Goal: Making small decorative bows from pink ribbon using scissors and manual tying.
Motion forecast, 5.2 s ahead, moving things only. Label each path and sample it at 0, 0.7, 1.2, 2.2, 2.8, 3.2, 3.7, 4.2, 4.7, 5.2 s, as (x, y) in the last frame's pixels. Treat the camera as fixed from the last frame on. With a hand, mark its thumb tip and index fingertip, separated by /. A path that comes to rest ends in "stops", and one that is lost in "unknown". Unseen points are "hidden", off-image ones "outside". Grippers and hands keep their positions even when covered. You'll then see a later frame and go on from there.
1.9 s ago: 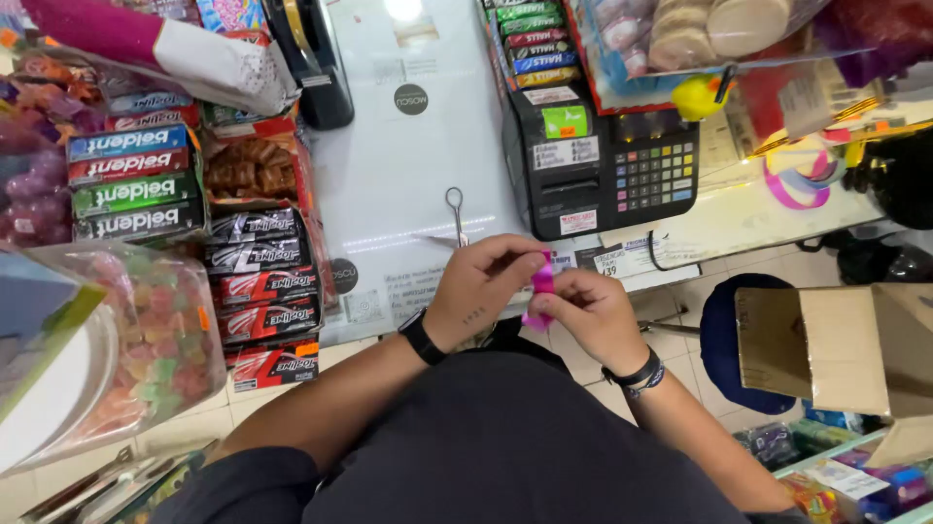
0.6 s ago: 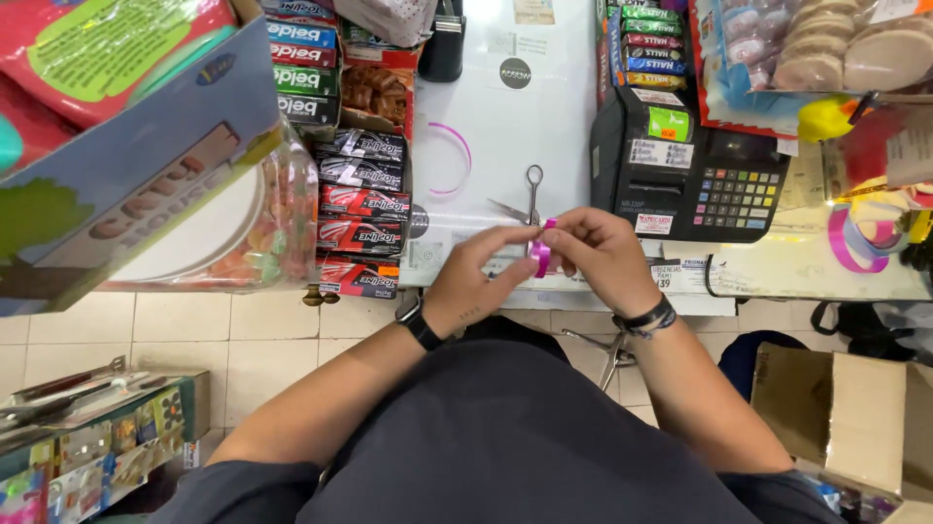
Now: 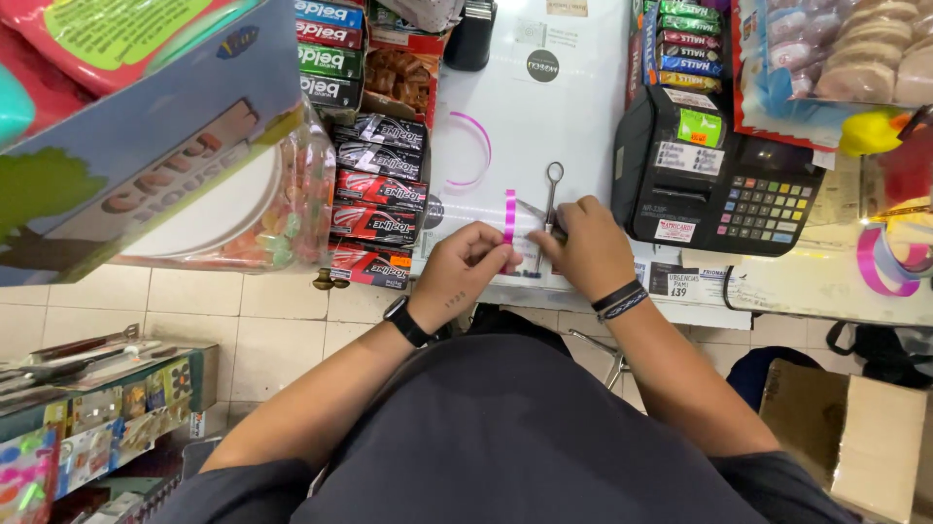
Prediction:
metal scissors: (550, 217) (531, 234) (524, 246) (573, 250) (574, 243) (579, 247) (605, 223) (556, 251) (559, 268) (620, 243)
pink ribbon strip: (509, 226) (526, 220) (528, 223) (533, 229) (534, 226) (520, 263) (558, 216) (563, 216) (534, 228) (547, 232)
left hand: (513, 249)/(514, 248) (510, 239)/(512, 235) (519, 245)/(521, 246) (528, 240)/(530, 234) (526, 230)/(530, 221) (548, 266)/(554, 253) (537, 235)/(538, 229) (542, 229)/(539, 224) (551, 249)/(550, 248) (534, 237)/(533, 241)
right hand: (535, 238)/(562, 217) (525, 242)/(527, 249) (526, 231)/(547, 273) (552, 251)/(563, 278) (537, 253)/(539, 246) (559, 271)/(559, 270) (575, 229)/(576, 221) (557, 227)/(546, 264) (553, 237)/(567, 285) (664, 234)/(637, 291)

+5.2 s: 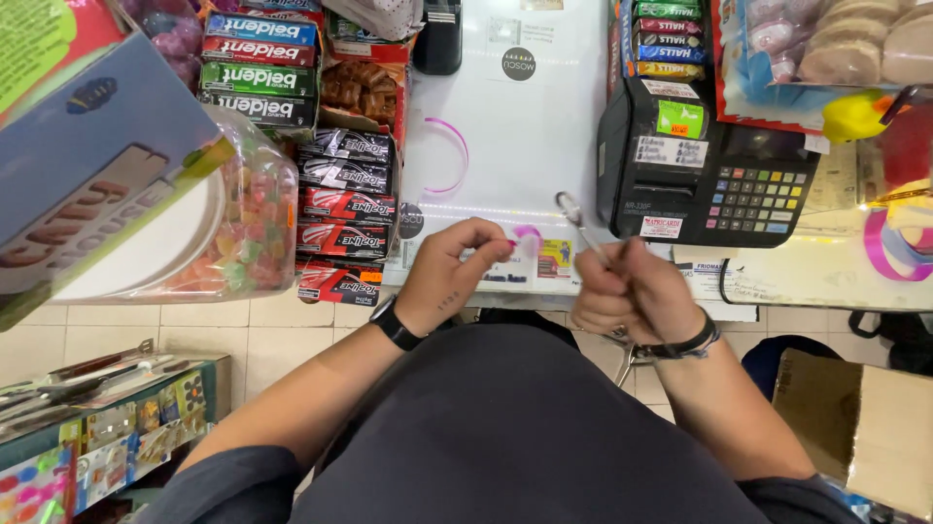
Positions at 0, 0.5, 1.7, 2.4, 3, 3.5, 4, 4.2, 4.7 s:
metal scissors: (595, 245) (546, 222) (535, 217) stops
pink ribbon strip: (523, 236) (482, 235) (587, 292) (721, 448) (778, 467) (749, 482) (685, 457) (673, 446) (594, 357)
left hand: (510, 242)/(510, 246) (482, 242)/(484, 234) (575, 312)/(576, 307) (701, 466)/(697, 458) (777, 480)/(778, 482) (715, 428)/(719, 432) (686, 418)/(689, 424) (664, 412)/(667, 415) (572, 364)/(571, 359)
right hand: (638, 235)/(616, 294) (526, 237)/(546, 211) (588, 298)/(592, 292) (739, 432)/(735, 422) (766, 476)/(766, 468) outside (742, 461)/(722, 414) (691, 446)/(688, 389) (605, 369)/(604, 347)

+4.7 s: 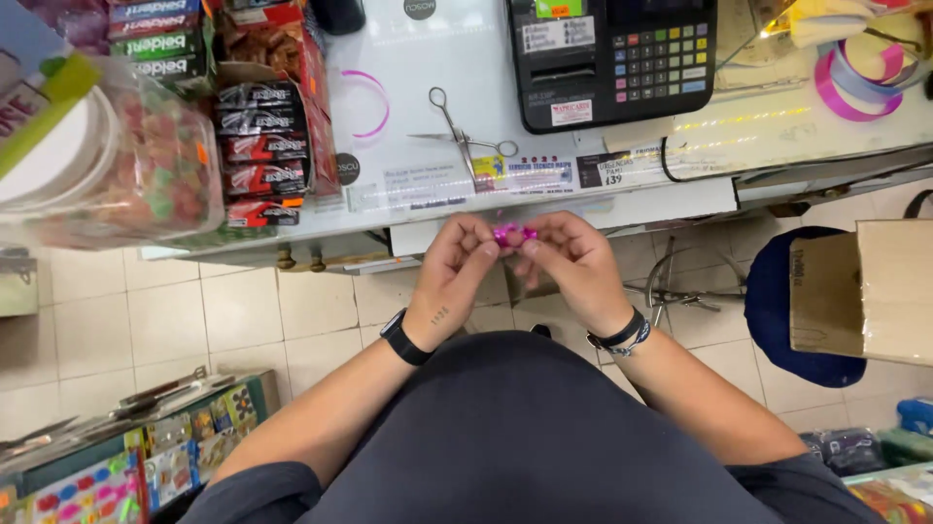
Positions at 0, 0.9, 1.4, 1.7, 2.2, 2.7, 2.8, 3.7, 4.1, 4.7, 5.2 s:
pink ribbon strip: (512, 236) (487, 226) (512, 235) (507, 234) (507, 245) (599, 260) (612, 267) (704, 314) (777, 322) (821, 318) (887, 260)
left hand: (490, 244)/(488, 240) (487, 209)/(468, 192) (501, 255)/(489, 231) (474, 245)/(489, 214) (501, 239)/(506, 240) (582, 277)/(579, 283) (594, 281)/(593, 290) (697, 260)/(697, 271) (760, 300)/(757, 326) (814, 306)/(815, 300) (893, 244)/(885, 241)
right hand: (526, 246)/(524, 227) (488, 255)/(497, 227) (536, 227)/(543, 219) (509, 228)/(519, 212) (506, 254)/(512, 237) (583, 282)/(587, 278) (594, 289)/(598, 287) (701, 331)/(702, 308) (768, 337)/(772, 325) (825, 325)/(837, 293) (890, 270)/(893, 255)

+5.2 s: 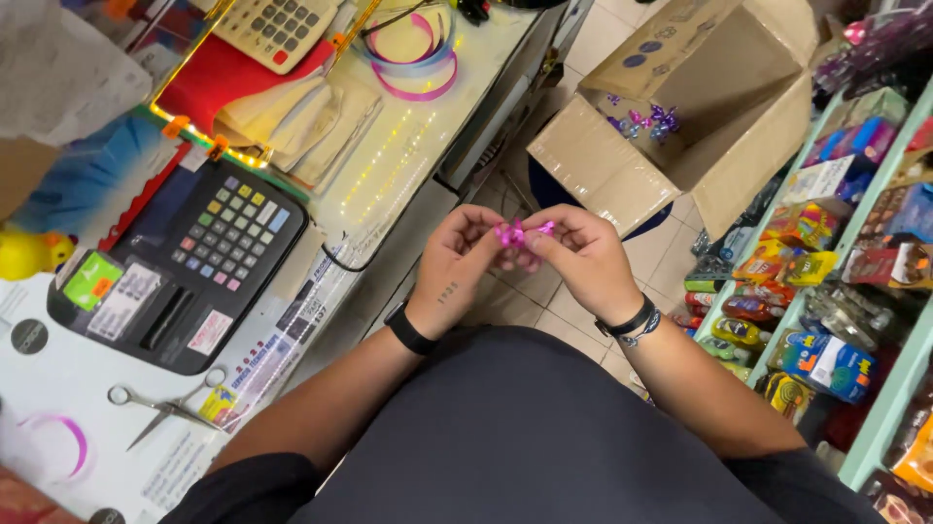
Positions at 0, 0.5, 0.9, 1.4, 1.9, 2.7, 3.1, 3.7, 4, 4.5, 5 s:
pink ribbon strip: (518, 234) (652, 208) (832, 94) (661, 118) hidden hidden hidden hidden hidden hidden hidden
pink ribbon strip: (74, 432) (74, 432) (74, 432) (74, 432) (74, 432) (74, 432) (74, 432) (74, 432) (56, 414) (119, 481) outside
left hand: (504, 228)/(504, 222) (553, 170)/(553, 162) (586, 142)/(585, 137) (656, 114)/(664, 102) (670, 118)/(662, 119) (682, 104)/(697, 96) (553, 212)/(562, 208) (164, 434)/(162, 426) (89, 432)/(95, 432) (156, 492)/(156, 483) outside
right hand: (528, 238)/(521, 222) (646, 194)/(652, 192) (836, 80)/(834, 81) (772, 95)/(754, 60) (765, 85)/(747, 82) (722, 90)/(713, 91) (608, 172)/(619, 162) (592, 188)/(630, 173) (469, 296)/(485, 260) (250, 439)/(240, 415) (187, 396)/(182, 379)

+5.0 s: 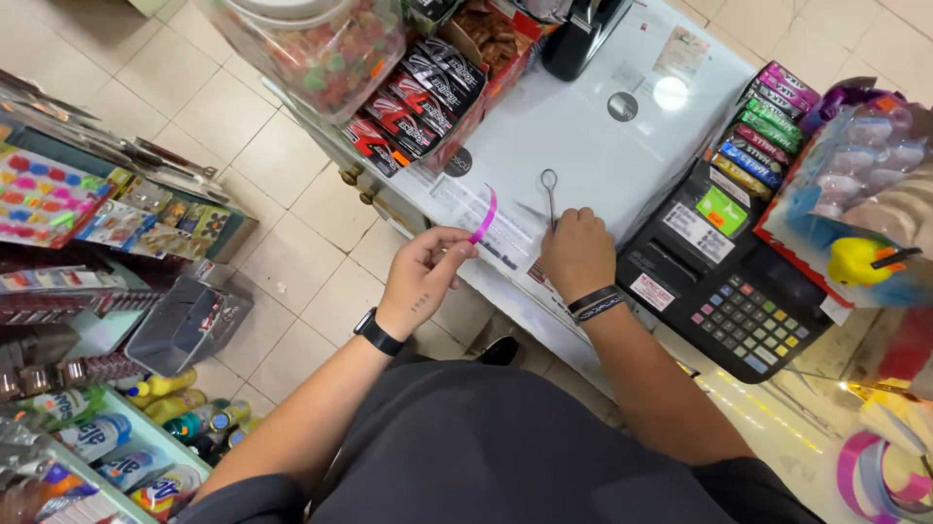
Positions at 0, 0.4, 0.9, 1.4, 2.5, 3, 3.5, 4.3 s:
metal scissors: (553, 218) (538, 237) (500, 240) (515, 244) (566, 280) (570, 290) (579, 313) (564, 279)
pink ribbon strip: (487, 220) (485, 203) (498, 227) (527, 233) (543, 259) (542, 283) (538, 318) (566, 278)
left hand: (468, 247)/(474, 238) (460, 215)/(472, 209) (481, 235)/(488, 235) (499, 246)/(504, 250) (525, 269)/(539, 269) (521, 243)/(539, 252) (552, 306)/(562, 318) (553, 286)/(562, 281)
right hand: (550, 234)/(566, 232) (527, 257)/(539, 233) (505, 237)/(486, 274) (525, 248)/(506, 282) (528, 282)/(543, 269) (541, 300)/(541, 299) (557, 330)/(551, 336) (577, 283)/(547, 301)

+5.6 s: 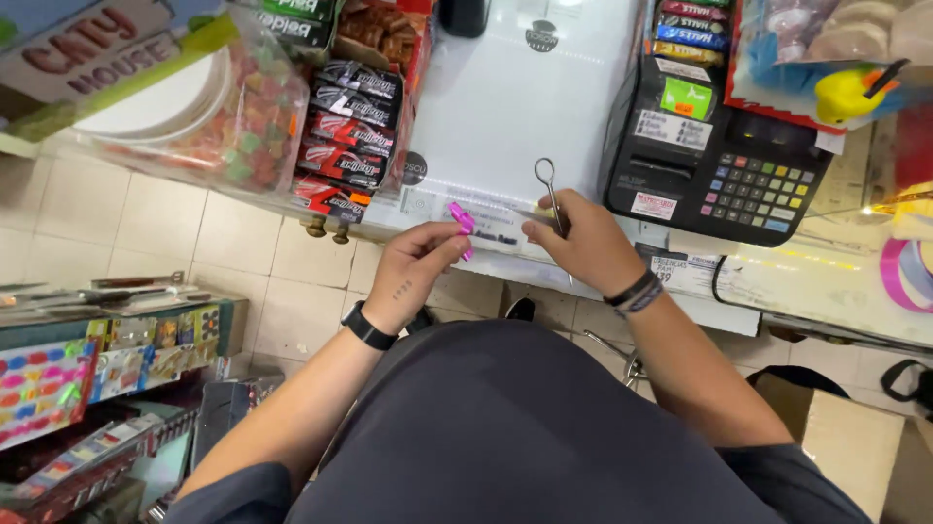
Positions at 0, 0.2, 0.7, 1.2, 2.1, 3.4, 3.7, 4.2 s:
metal scissors: (555, 213) (535, 187) stops
pink ribbon strip: (462, 224) (457, 229) (438, 230) (446, 230) (574, 448) outside outside outside
left hand: (468, 240)/(470, 229) (458, 242)/(464, 230) (434, 237)/(442, 225) (440, 247)/(439, 237) (577, 434)/(585, 440) outside outside outside
right hand: (529, 230)/(543, 209) (521, 203)/(533, 170) (455, 232)/(448, 229) (442, 246)/(450, 237) (571, 435)/(578, 422) outside outside outside

